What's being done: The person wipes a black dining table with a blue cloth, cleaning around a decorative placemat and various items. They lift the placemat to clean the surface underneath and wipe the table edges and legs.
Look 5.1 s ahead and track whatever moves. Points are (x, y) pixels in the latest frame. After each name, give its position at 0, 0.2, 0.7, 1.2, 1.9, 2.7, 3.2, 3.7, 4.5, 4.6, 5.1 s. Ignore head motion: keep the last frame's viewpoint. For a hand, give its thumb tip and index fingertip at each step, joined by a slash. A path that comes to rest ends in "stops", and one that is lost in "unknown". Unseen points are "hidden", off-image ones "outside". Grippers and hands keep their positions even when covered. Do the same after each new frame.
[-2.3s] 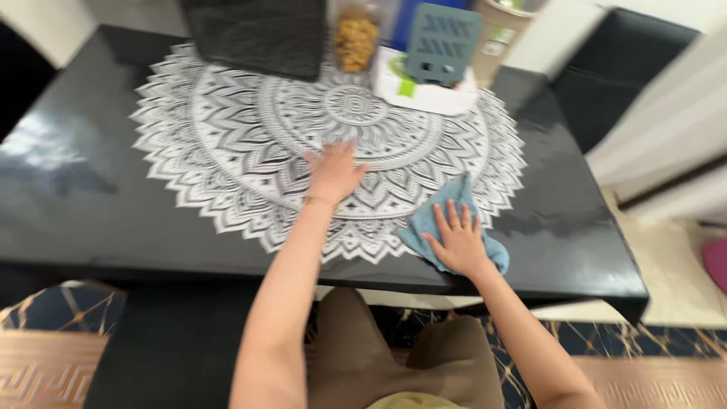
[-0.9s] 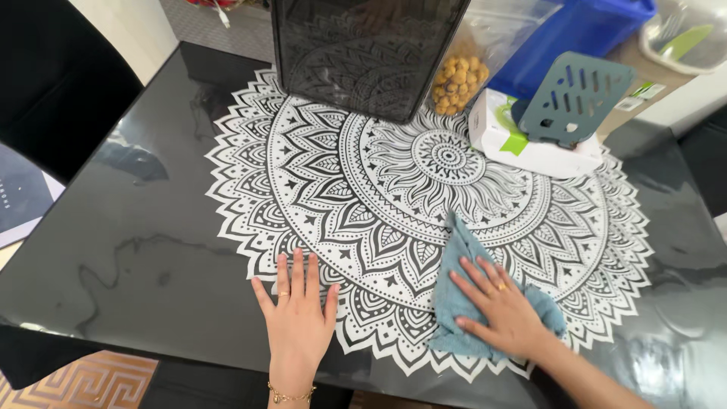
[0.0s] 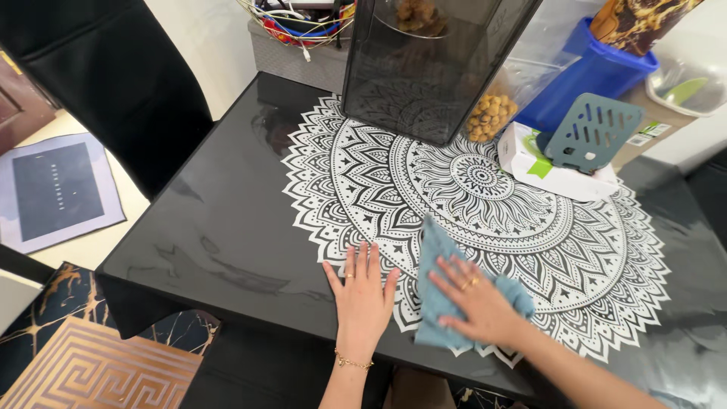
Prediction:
blue cleaning cloth: (463, 290) (421, 282) (330, 212) (507, 336) (284, 259) (315, 129) (397, 250) (671, 331) (653, 271) (645, 243) (628, 209)
left hand: (395, 272)/(372, 244) (399, 269)/(371, 242) (383, 259)/(341, 241) (346, 273)/(338, 260) (202, 258)/(174, 247) (229, 245)/(188, 233) (227, 244)/(188, 232) (430, 238)/(415, 215) (646, 321)/(629, 285) (643, 319)/(628, 284) (634, 314)/(622, 281)
right hand: (440, 315)/(434, 268) (400, 313)/(388, 267) (307, 226)/(307, 189) (488, 357)/(479, 310) (268, 292)/(250, 257) (299, 131)/(304, 111) (385, 268)/(375, 234) (644, 318)/(664, 302) (622, 261)/(639, 243) (617, 232)/(635, 218) (606, 200)/(619, 190)

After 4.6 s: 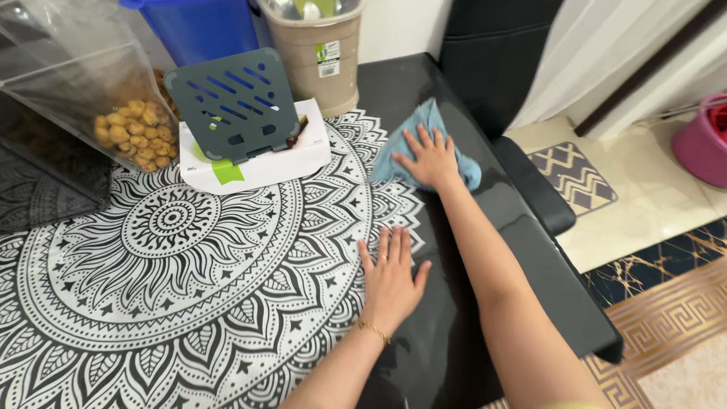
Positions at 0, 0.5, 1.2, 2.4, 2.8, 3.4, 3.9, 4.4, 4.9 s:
blue cleaning cloth: (425, 152) (403, 120) (504, 287) (493, 221) (438, 269) (387, 149) (512, 244) (455, 362) (447, 348)
left hand: (426, 264)/(401, 230) (420, 260)/(397, 228) (431, 270)/(409, 236) (419, 259)/(398, 227) (415, 246)/(387, 220) (404, 245)/(375, 220) (405, 223)/(376, 203) (363, 271)/(345, 244) outside
right hand: (394, 158)/(406, 129) (376, 125)/(387, 103) (472, 298)/(479, 256) (464, 227)/(485, 193) (405, 288)/(395, 251) (367, 151)/(374, 129) (483, 243)/(500, 214) (436, 376)/(436, 333) (402, 355)/(423, 310)

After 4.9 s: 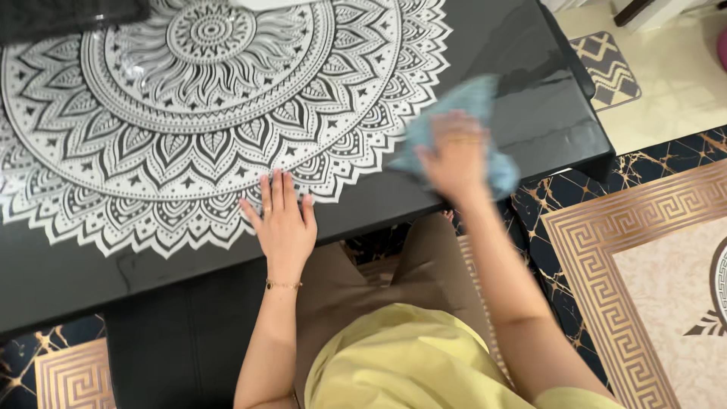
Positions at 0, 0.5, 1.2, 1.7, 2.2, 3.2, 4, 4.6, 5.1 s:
blue cleaning cloth: (457, 142) (476, 169) (639, 175) (318, 129) (422, 51) (325, 88) (363, 71) (451, 33) (624, 0)
clear plastic table cover: (227, 97) (227, 97) (229, 96) (240, 88) (243, 91) (240, 89) (240, 93) (236, 84) (245, 83)
left hand: (306, 200)/(284, 179) (334, 218)/(309, 190) (310, 168)/(287, 181) (251, 129)/(246, 132) (254, 115)/(247, 133) (245, 115)/(242, 133) (248, 117)/(245, 133) (257, 114)/(247, 127) (301, 140)/(294, 135)
right hand: (419, 150)/(438, 114) (466, 174)/(463, 153) outside/(719, 145) (284, 126)/(276, 102) (391, 36)/(389, 5) (301, 96)/(283, 70) (323, 82)/(323, 52) (430, 27)/(438, 2) outside

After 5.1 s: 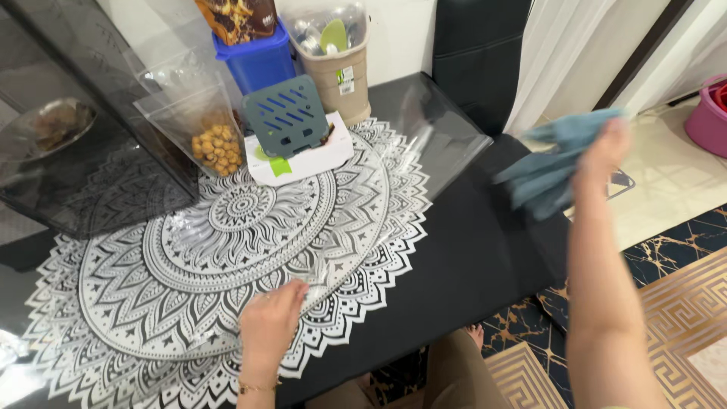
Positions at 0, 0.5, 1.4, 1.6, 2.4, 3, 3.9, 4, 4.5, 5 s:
blue cleaning cloth: (559, 159) (641, 147) (466, 182) (481, 206) (470, 232) (432, 191) (399, 242) (450, 216) (341, 315) (197, 408)
left hand: (302, 293)/(297, 289) (345, 362)/(338, 348) (344, 336)/(309, 310) (347, 337)/(309, 308) (354, 333)/(312, 306) (349, 329)/(312, 303) (316, 338)/(290, 318) (284, 352)/(256, 334) (227, 377)/(192, 375) (214, 392)/(190, 379)
right hand: (614, 118)/(608, 117) (616, 99)/(607, 61) (449, 184)/(451, 165) (466, 211)/(465, 188) (437, 247)/(443, 221) (420, 201)/(419, 186) (387, 259)/(384, 233) (424, 226)/(428, 201) (324, 355)/(312, 323) (233, 395)/(212, 388)

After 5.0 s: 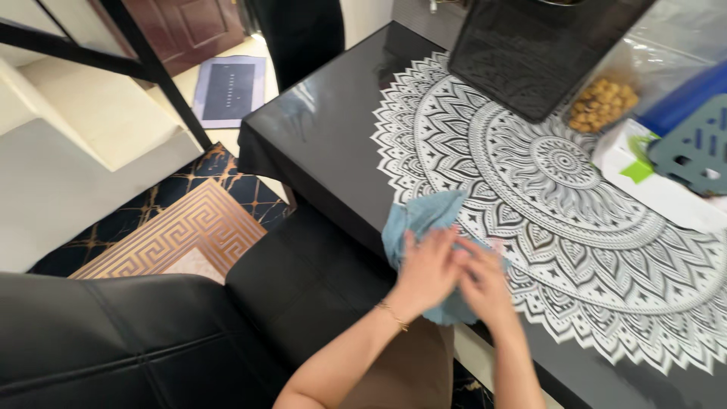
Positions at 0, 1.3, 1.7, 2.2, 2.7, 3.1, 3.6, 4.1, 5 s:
blue cleaning cloth: (437, 250) (457, 267) (384, 192) (577, 258) (610, 231) (450, 165) outside (506, 283) outside
left hand: (465, 258)/(451, 229) (504, 313)/(511, 288) (419, 189)/(403, 161) (633, 310)/(628, 264) (636, 251)/(642, 229) (493, 165)/(473, 140) outside (497, 245)/(495, 224) outside
right hand: (461, 272)/(457, 252) (512, 278)/(516, 265) (664, 390)/(672, 383) outside outside outside outside (482, 287)/(495, 249) outside

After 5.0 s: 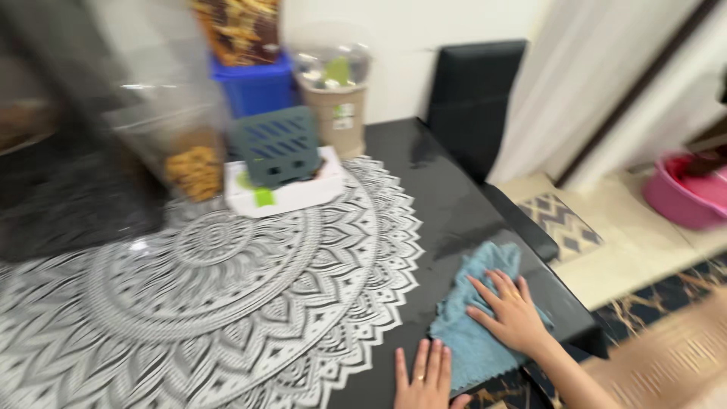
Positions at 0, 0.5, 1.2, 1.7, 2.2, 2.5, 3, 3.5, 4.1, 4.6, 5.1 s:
blue cleaning cloth: (488, 312) (415, 163) (441, 231) (299, 339) outside outside (76, 306) (301, 392) (87, 329) (222, 259) (508, 254)
right hand: (471, 309)/(472, 275) (403, 162)/(413, 143) (429, 238)/(427, 212) (300, 382)/(266, 347) outside outside (76, 313)/(69, 285) outside (61, 342)/(61, 303) (210, 261)/(212, 234) (494, 249)/(505, 226)

